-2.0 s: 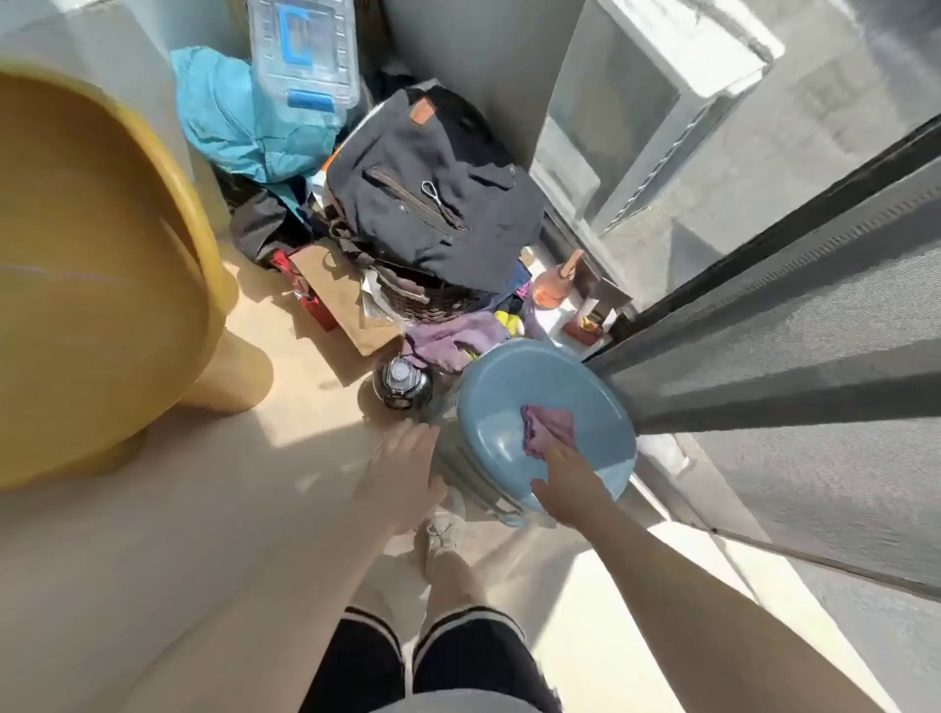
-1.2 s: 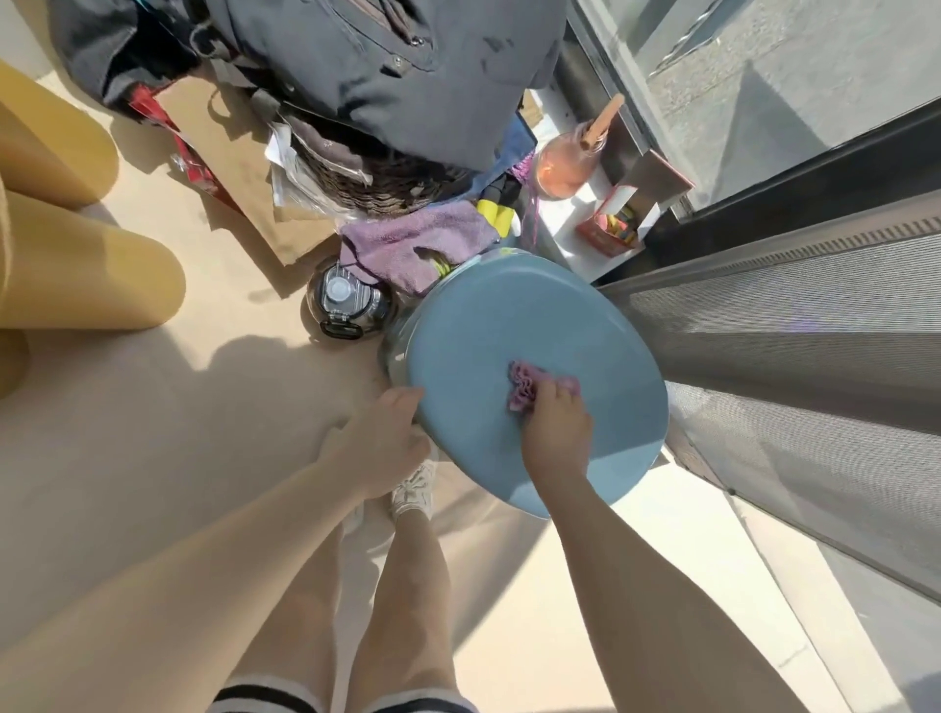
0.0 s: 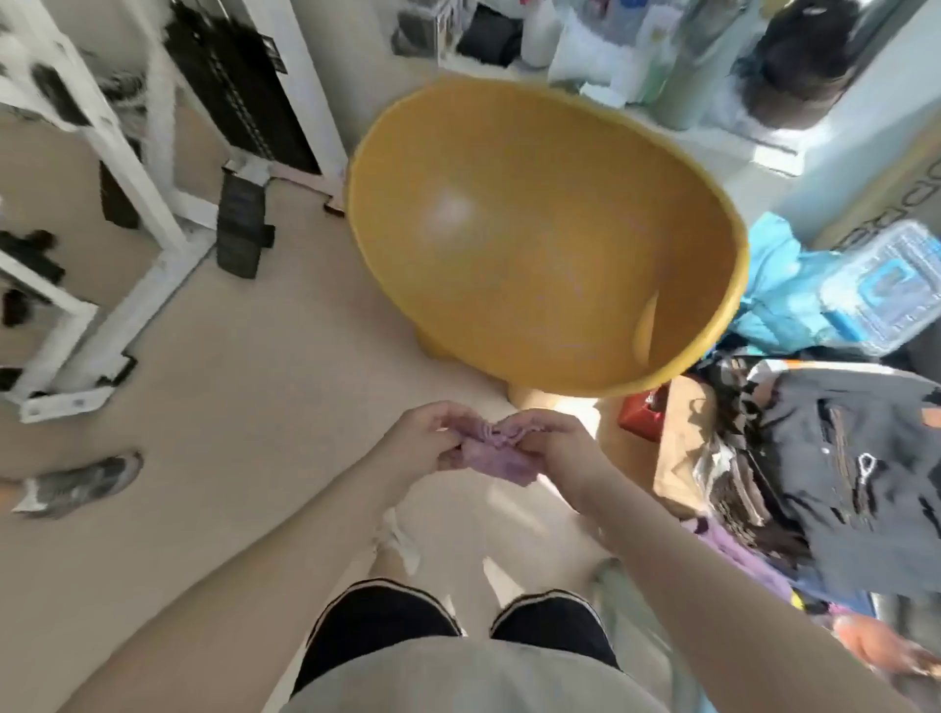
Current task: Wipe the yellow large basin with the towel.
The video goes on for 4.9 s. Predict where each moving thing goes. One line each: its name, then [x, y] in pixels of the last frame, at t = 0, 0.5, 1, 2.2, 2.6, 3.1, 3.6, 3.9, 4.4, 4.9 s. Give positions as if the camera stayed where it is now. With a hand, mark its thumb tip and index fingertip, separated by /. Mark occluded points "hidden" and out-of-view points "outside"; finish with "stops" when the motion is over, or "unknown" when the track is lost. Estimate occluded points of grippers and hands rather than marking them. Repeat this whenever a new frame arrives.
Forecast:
small pink-purple towel: [498, 456] [309, 295] [344, 191] [409, 210] [367, 231] [410, 215] [370, 241] [412, 223] [382, 262] [426, 227]
left hand: [457, 445]/[480, 433] [307, 276]/[320, 273] [340, 185]/[355, 190] [356, 209]/[349, 189] [355, 211]/[349, 191] [355, 211]/[347, 193] [357, 213]/[343, 195] [357, 218]/[341, 198] stops
right hand: [518, 448]/[498, 439] [303, 266]/[325, 301] [329, 207]/[348, 209] [407, 209]/[408, 204] [370, 236]/[366, 226] [409, 217]/[405, 218] [370, 245]/[367, 242] [415, 227]/[408, 222] [389, 267]/[380, 263] [425, 225]/[422, 224]

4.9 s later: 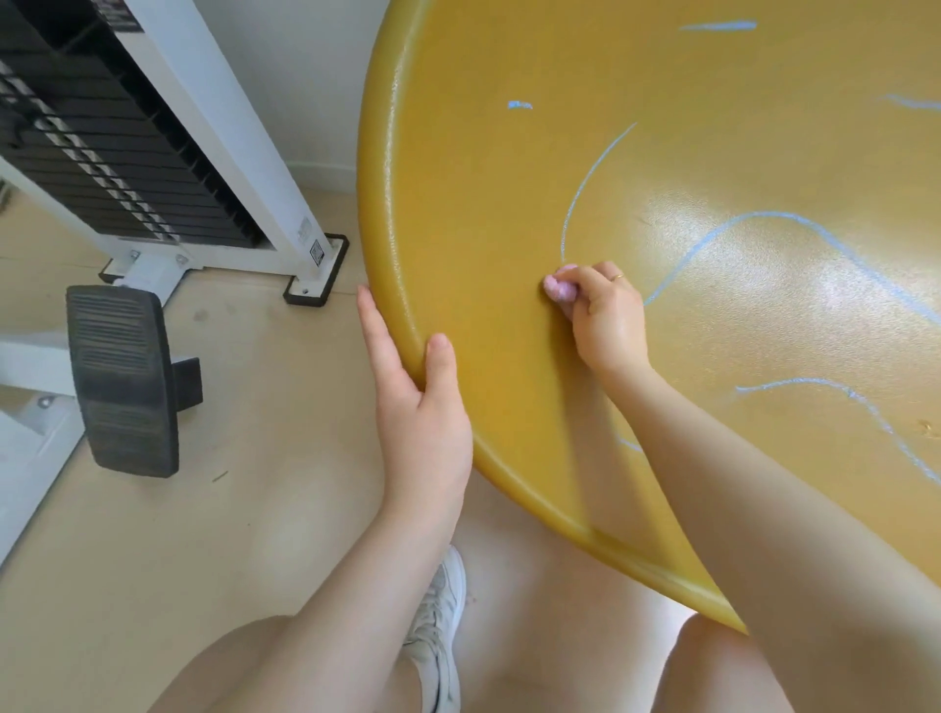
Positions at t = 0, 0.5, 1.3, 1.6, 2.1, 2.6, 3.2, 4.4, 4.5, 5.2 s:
small pink-purple towel: [563, 290] [538, 412] [555, 445] [580, 319] [581, 471] [606, 311] [608, 394] [648, 323] [645, 357] [687, 336]
left hand: [438, 330]/[361, 273] [544, 473]/[472, 410] [569, 459]/[523, 344] [556, 500]/[498, 408] [587, 473]/[540, 383] [585, 470]/[556, 392] [601, 479]/[566, 379] [610, 474]/[592, 406] [611, 472]/[593, 407] [648, 475]/[627, 392]
right hand: [564, 285]/[551, 286] [538, 421]/[520, 402] [571, 452]/[537, 436] [582, 321]/[564, 341] [589, 479]/[557, 469] [605, 315]/[591, 319] [609, 397]/[583, 395] [643, 318]/[629, 318] [646, 351]/[628, 355] [702, 338]/[669, 340]

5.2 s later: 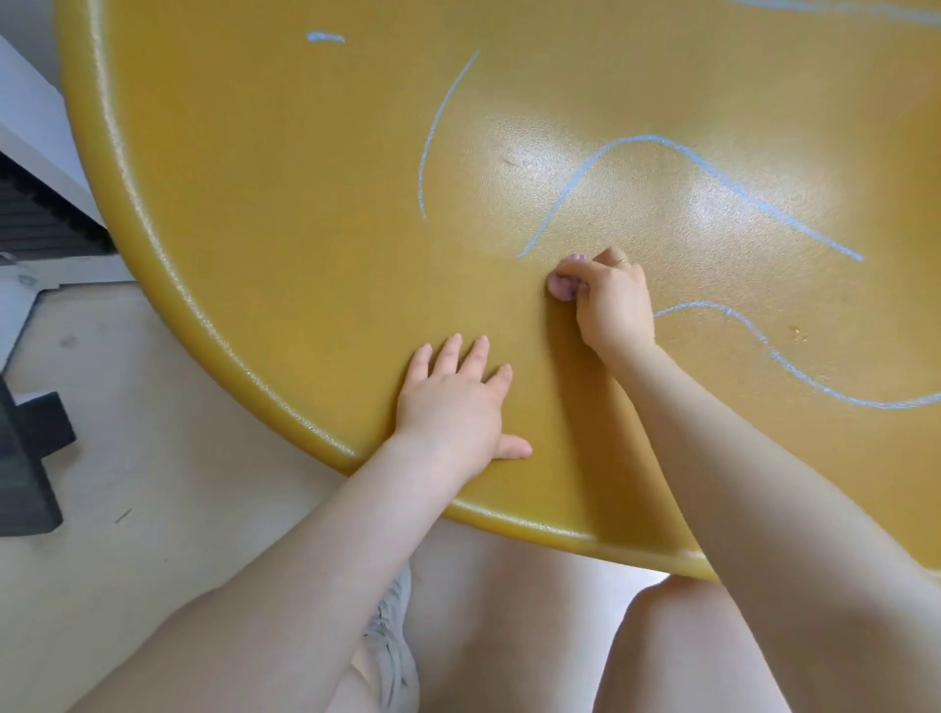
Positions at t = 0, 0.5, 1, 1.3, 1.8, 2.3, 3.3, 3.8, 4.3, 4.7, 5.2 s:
small pink-purple towel: [569, 279] [597, 448] [613, 272] [615, 317] [633, 351] [659, 316] [692, 324] [704, 359] [727, 318] [732, 398] [748, 299]
left hand: [537, 431]/[512, 348] [575, 438]/[544, 341] [572, 433]/[546, 338] [584, 438]/[548, 338] [597, 432]/[560, 333] [598, 433]/[563, 334] [621, 432]/[623, 297] [651, 413]/[664, 298] [679, 408]/[663, 293] [688, 413]/[694, 305] [686, 412]/[692, 308]
right hand: [582, 279]/[554, 286] [602, 465]/[589, 453] [628, 275]/[607, 277] [606, 319]/[601, 327] [651, 364]/[629, 369] [680, 320]/[650, 332] [715, 337]/[688, 338] [729, 369]/[701, 371] [752, 323]/[723, 336] [750, 397]/[725, 401] [772, 310]/[748, 318]

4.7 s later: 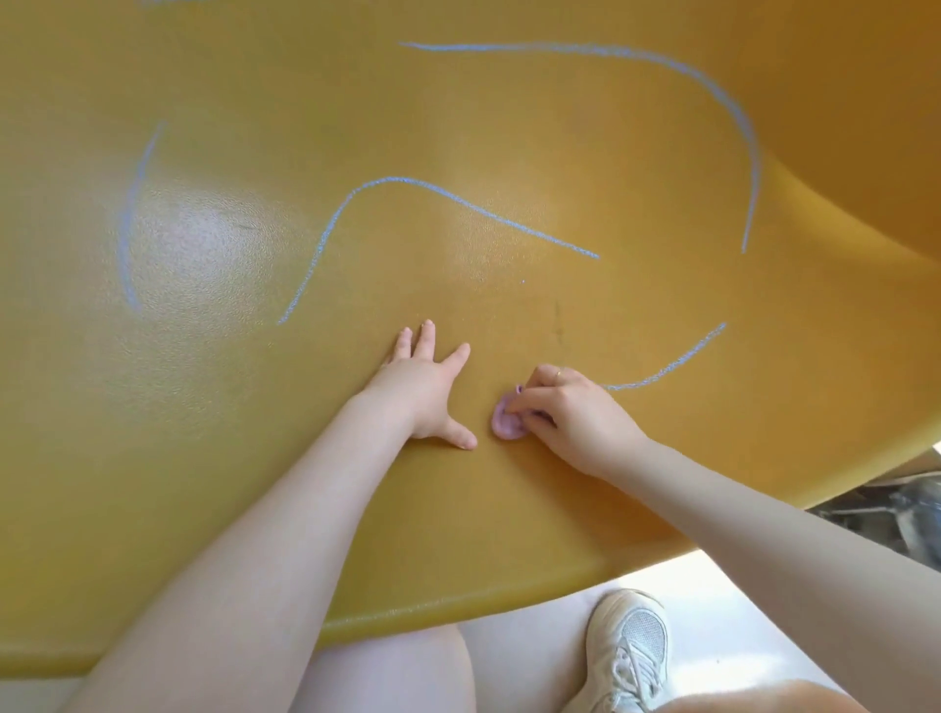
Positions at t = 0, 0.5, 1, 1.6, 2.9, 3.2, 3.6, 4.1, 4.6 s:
small pink-purple towel: [513, 415] [515, 313] [560, 400] [609, 451] [658, 355] [645, 314] [741, 391] [667, 280] [612, 345]
left hand: [478, 440]/[468, 331] [479, 438]/[469, 333] [512, 438]/[484, 332] [510, 442]/[485, 331] [573, 427]/[522, 329] [572, 426]/[523, 327] [582, 415]/[521, 325] [583, 414]/[523, 322] [540, 382]/[468, 282]
right hand: [527, 409]/[509, 419] [537, 319]/[520, 331] [572, 389]/[563, 410] [636, 454]/[599, 455] [668, 365]/[652, 381] [663, 329]/[641, 342] [747, 400]/[708, 413] [677, 299]/[651, 310] [619, 344]/[610, 361]

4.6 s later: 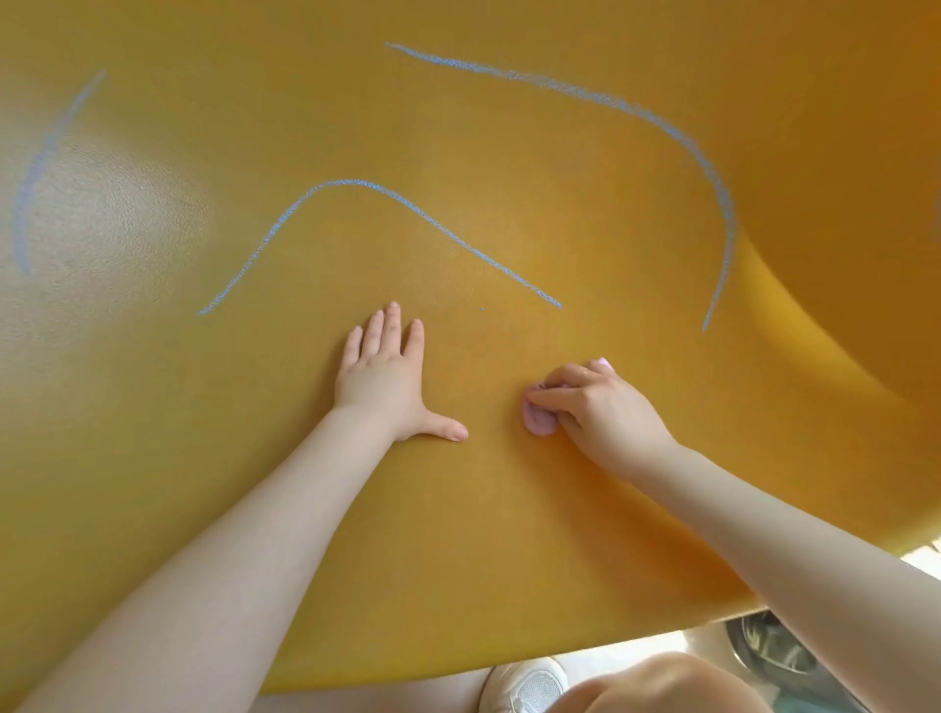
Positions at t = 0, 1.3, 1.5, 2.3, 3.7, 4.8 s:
small pink-purple towel: [553, 403] [897, 326] [756, 361] outside [693, 289] [711, 242]
left hand: [470, 428]/[418, 307] [590, 453]/[545, 340] [588, 455]/[547, 340] [614, 384]/[637, 246] [609, 378]/[604, 244] [585, 341]/[589, 215]
right hand: [561, 403]/[547, 420] [917, 355]/[886, 351] [779, 390]/[749, 370] outside [679, 335]/[685, 314] [716, 261]/[695, 259]

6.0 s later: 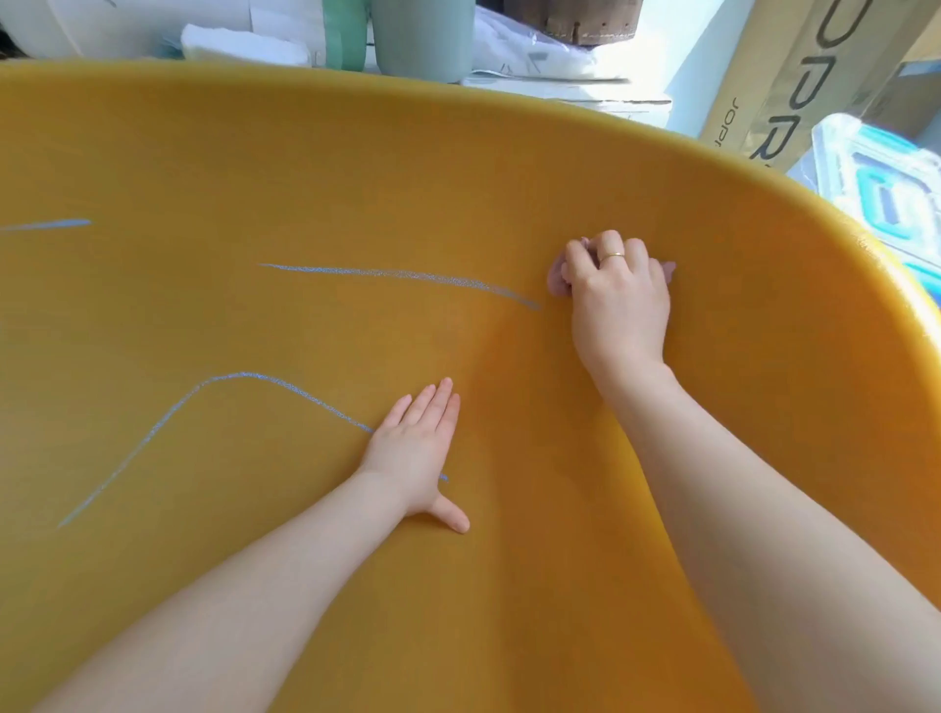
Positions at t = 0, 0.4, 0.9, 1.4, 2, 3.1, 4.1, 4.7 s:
small pink-purple towel: [587, 269] [504, 400] [587, 326] [464, 469] [506, 453] [518, 327] [438, 367] [338, 398]
left hand: [475, 517]/[457, 379] [460, 491]/[456, 378] [413, 493]/[425, 363] [410, 493]/[421, 367] [415, 493]/[424, 365] [397, 322]/[416, 194] [428, 330]/[431, 310] [355, 346]/[373, 355]
right hand: [595, 295]/[588, 280] [504, 412]/[490, 417] [598, 334]/[581, 349] [470, 484]/[457, 483] [506, 476]/[509, 451] [471, 358]/[514, 313] [424, 354]/[466, 293] [352, 400]/[360, 383]

